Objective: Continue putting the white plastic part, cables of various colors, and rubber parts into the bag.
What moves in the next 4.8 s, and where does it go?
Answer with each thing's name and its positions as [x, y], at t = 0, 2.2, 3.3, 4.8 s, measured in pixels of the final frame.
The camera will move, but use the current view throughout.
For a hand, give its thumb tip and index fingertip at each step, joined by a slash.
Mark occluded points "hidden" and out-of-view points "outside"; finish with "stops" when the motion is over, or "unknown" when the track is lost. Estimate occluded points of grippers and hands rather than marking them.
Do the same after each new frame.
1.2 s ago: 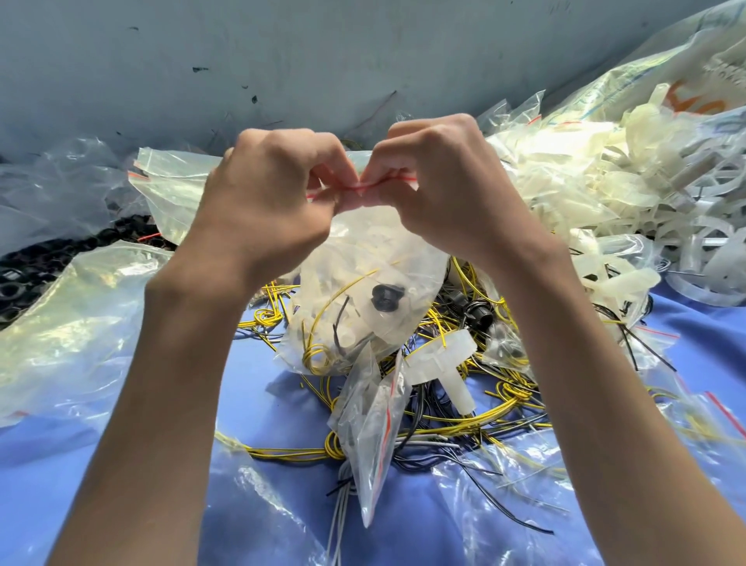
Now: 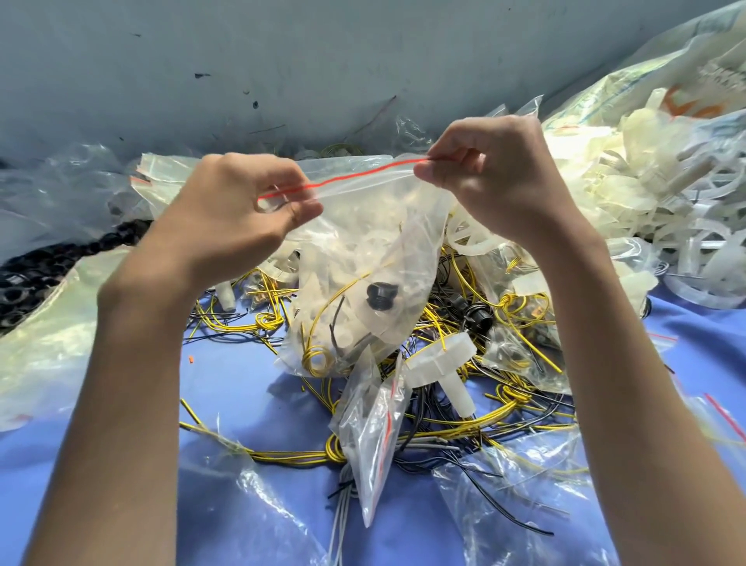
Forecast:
filled clear zip bag of parts: [364, 268] [470, 160] stops
clear zip bag with red seal: hidden [302, 193] [286, 187] hidden
left hand: [321, 200]/[317, 202] [145, 83]/[155, 82] [163, 82]/[176, 87] unknown
right hand: [413, 164]/[420, 165] [547, 67]/[559, 65] [357, 190]/[367, 162] unknown

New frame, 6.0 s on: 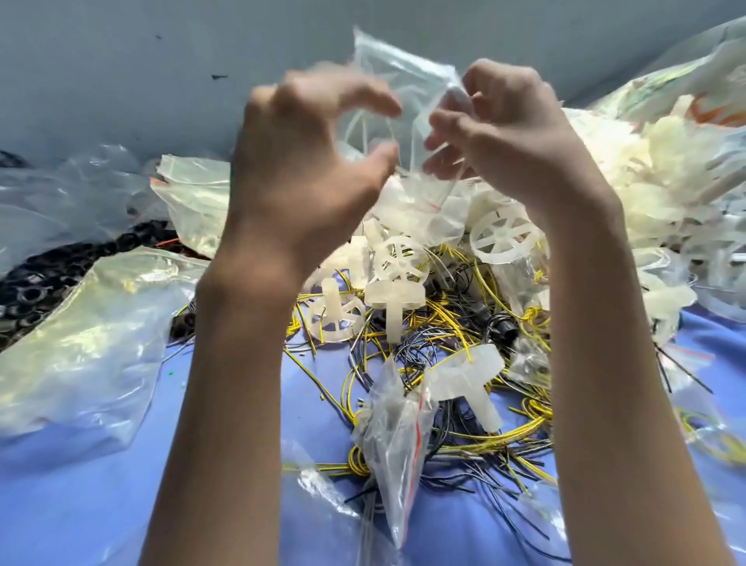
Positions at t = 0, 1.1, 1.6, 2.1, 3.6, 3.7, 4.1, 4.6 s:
clear zip bag with red seal: [402, 117] [347, 205] [348, 216] [358, 254] hidden [289, 263] [322, 294] [245, 321]
white plastic spoked wheel with stem: [395, 299] [387, 300] [456, 69] [381, 176] hidden [223, 337] [275, 354] [230, 326]
left hand: [400, 136]/[395, 93] [285, 198]/[356, 174] [320, 203]/[345, 163] [338, 213]/[362, 154] unknown
right hand: [431, 123]/[439, 126] [400, 327]/[382, 295] [472, 65]/[459, 74] [398, 164]/[414, 182] unknown

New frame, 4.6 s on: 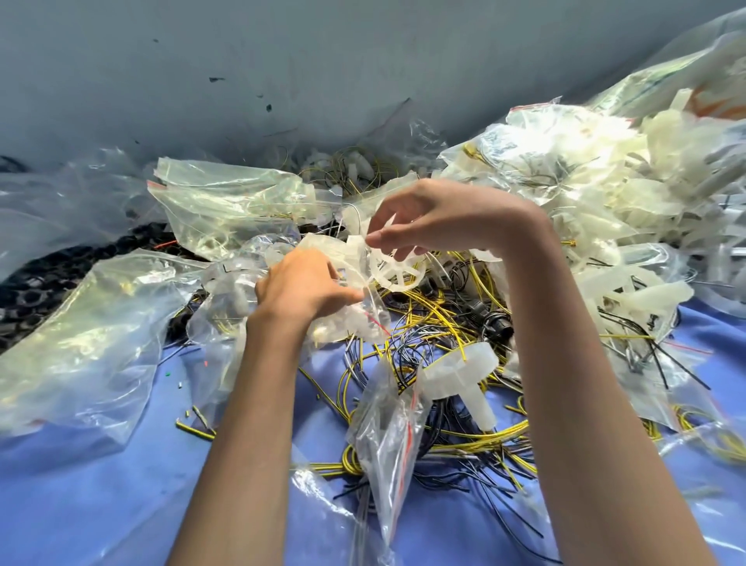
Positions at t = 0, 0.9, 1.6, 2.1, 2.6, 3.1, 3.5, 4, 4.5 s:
clear zip bag with red seal: [239, 321] [303, 286] [320, 289] [327, 294] [330, 292] [328, 280] [333, 280] [357, 287] [368, 281]
white plastic spoked wheel with stem: [225, 327] [281, 336] [285, 340] [292, 341] [299, 338] [296, 339] [298, 339] [307, 341] [312, 341]
white plastic spoked wheel with stem: [330, 315] [361, 242] [370, 134] [348, 190] [378, 205] [368, 225] [370, 245] [343, 321] [346, 323]
left hand: [362, 289]/[337, 288] [326, 229]/[332, 223] [332, 249]/[344, 203] [333, 235]/[350, 188] [318, 236]/[355, 192] [333, 197]/[345, 155] [336, 197]/[356, 153] [359, 181]/[401, 150] [349, 208]/[396, 177]
right hand: [362, 238]/[367, 242] [359, 269]/[342, 235] [364, 150]/[381, 140] [346, 205]/[353, 198] [400, 199]/[359, 174] [362, 259]/[340, 155] [365, 267]/[348, 175] [364, 229]/[356, 216] [463, 232]/[472, 242]

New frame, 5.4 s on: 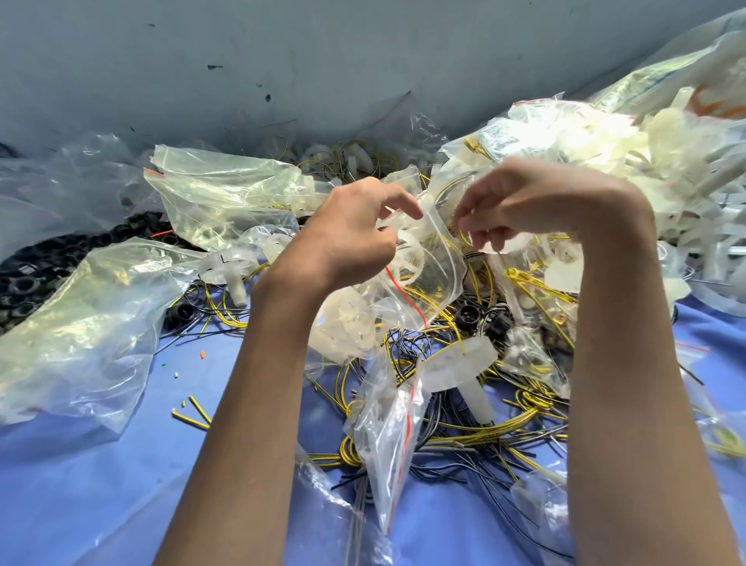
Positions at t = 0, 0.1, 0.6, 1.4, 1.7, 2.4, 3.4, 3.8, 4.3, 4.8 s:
clear zip bag with red seal: [390, 286] [393, 286] [404, 293] [394, 284] stops
white plastic spoked wheel with stem: [326, 333] [328, 331] [352, 341] [334, 332] [314, 332] stops
white plastic spoked wheel with stem: [347, 321] [347, 321] [362, 327] [351, 321] stops
knotted yellow cable bundle: [521, 278] [505, 257] [430, 201] [398, 179] [405, 185] [414, 175] [415, 171] [397, 126] [389, 116] [383, 105]
left hand: [381, 224]/[425, 212] [400, 223]/[430, 217] [441, 212]/[414, 250] [396, 175]/[398, 218] [387, 202]/[405, 225] [393, 203]/[396, 232] [408, 224]/[411, 252] [412, 183]/[411, 177] [403, 155]/[401, 142] [405, 141]/[399, 120]
right hand: [455, 226]/[453, 232] [448, 193]/[444, 200] [397, 121]/[379, 123] [409, 183]/[412, 198] [422, 195]/[411, 188] [440, 190]/[429, 168] [446, 143]/[429, 140] [408, 162]/[401, 182] [398, 172]/[382, 184] [384, 181]/[370, 180]

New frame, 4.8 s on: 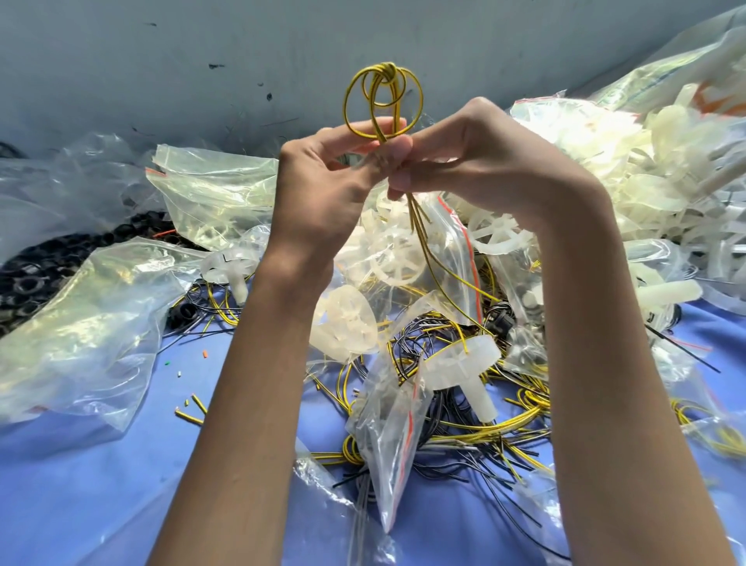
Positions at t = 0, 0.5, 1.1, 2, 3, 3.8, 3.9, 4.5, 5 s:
clear zip bag with red seal: [393, 286] [393, 286] [393, 286] [393, 286] [353, 292] [362, 260] stops
white plastic spoked wheel with stem: [325, 331] hidden hidden hidden [305, 331] [326, 319] stops
white plastic spoked wheel with stem: [346, 321] [346, 321] [346, 321] [346, 321] [336, 318] [344, 304] [346, 305] stops
knotted yellow cable bundle: [385, 105] [422, 50] [403, 111] [340, 116] [431, 137] [386, 217] [392, 233] [354, 277] [352, 275]
left hand: [407, 141]/[400, 119] [400, 162]/[415, 196] [396, 162]/[404, 162] [365, 132]/[392, 145] [425, 251]/[406, 229] [342, 218]/[368, 172] [352, 215]/[378, 171] [377, 188]/[402, 139] [370, 173]/[385, 141]
right hand: [385, 181]/[371, 179] [405, 112]/[398, 140] [409, 131]/[397, 168] [358, 155]/[345, 160] [467, 149]/[457, 127] [416, 206]/[399, 200] [413, 214]/[406, 207] [401, 230]/[407, 246] [396, 224]/[391, 232]

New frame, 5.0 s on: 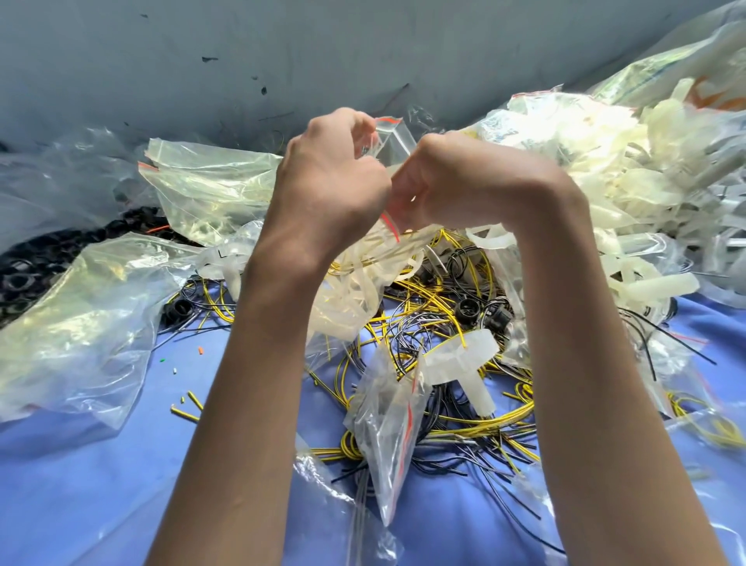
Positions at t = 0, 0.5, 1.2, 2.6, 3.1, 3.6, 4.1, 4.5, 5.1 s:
clear zip bag with red seal: [364, 257] [401, 248] [417, 269] stops
white plastic spoked wheel with stem: [329, 315] [351, 321] [320, 319] hidden hidden hidden hidden hidden hidden
white plastic spoked wheel with stem: [349, 298] [365, 307] [356, 312] stops
knotted yellow cable bundle: [350, 268] [372, 279] [407, 299] stops
knotted black cable bundle: hidden hidden hidden [440, 188] [415, 157] [416, 153] [404, 140] [413, 137] [422, 124]
left hand: [367, 164]/[382, 133] [380, 178]/[391, 131] [479, 302]/[474, 306] [432, 177]/[439, 168] [411, 179]/[421, 182] [416, 184]/[419, 182] [409, 159]/[409, 175] [425, 154]/[421, 165] [432, 146]/[430, 146]
right hand: [394, 217]/[388, 225] [474, 227]/[474, 226] [477, 189]/[472, 205] [436, 168]/[431, 181] [437, 138]/[426, 158] [439, 100]/[419, 122] [416, 112]/[414, 130] [427, 111]/[419, 130] [434, 103]/[426, 125]

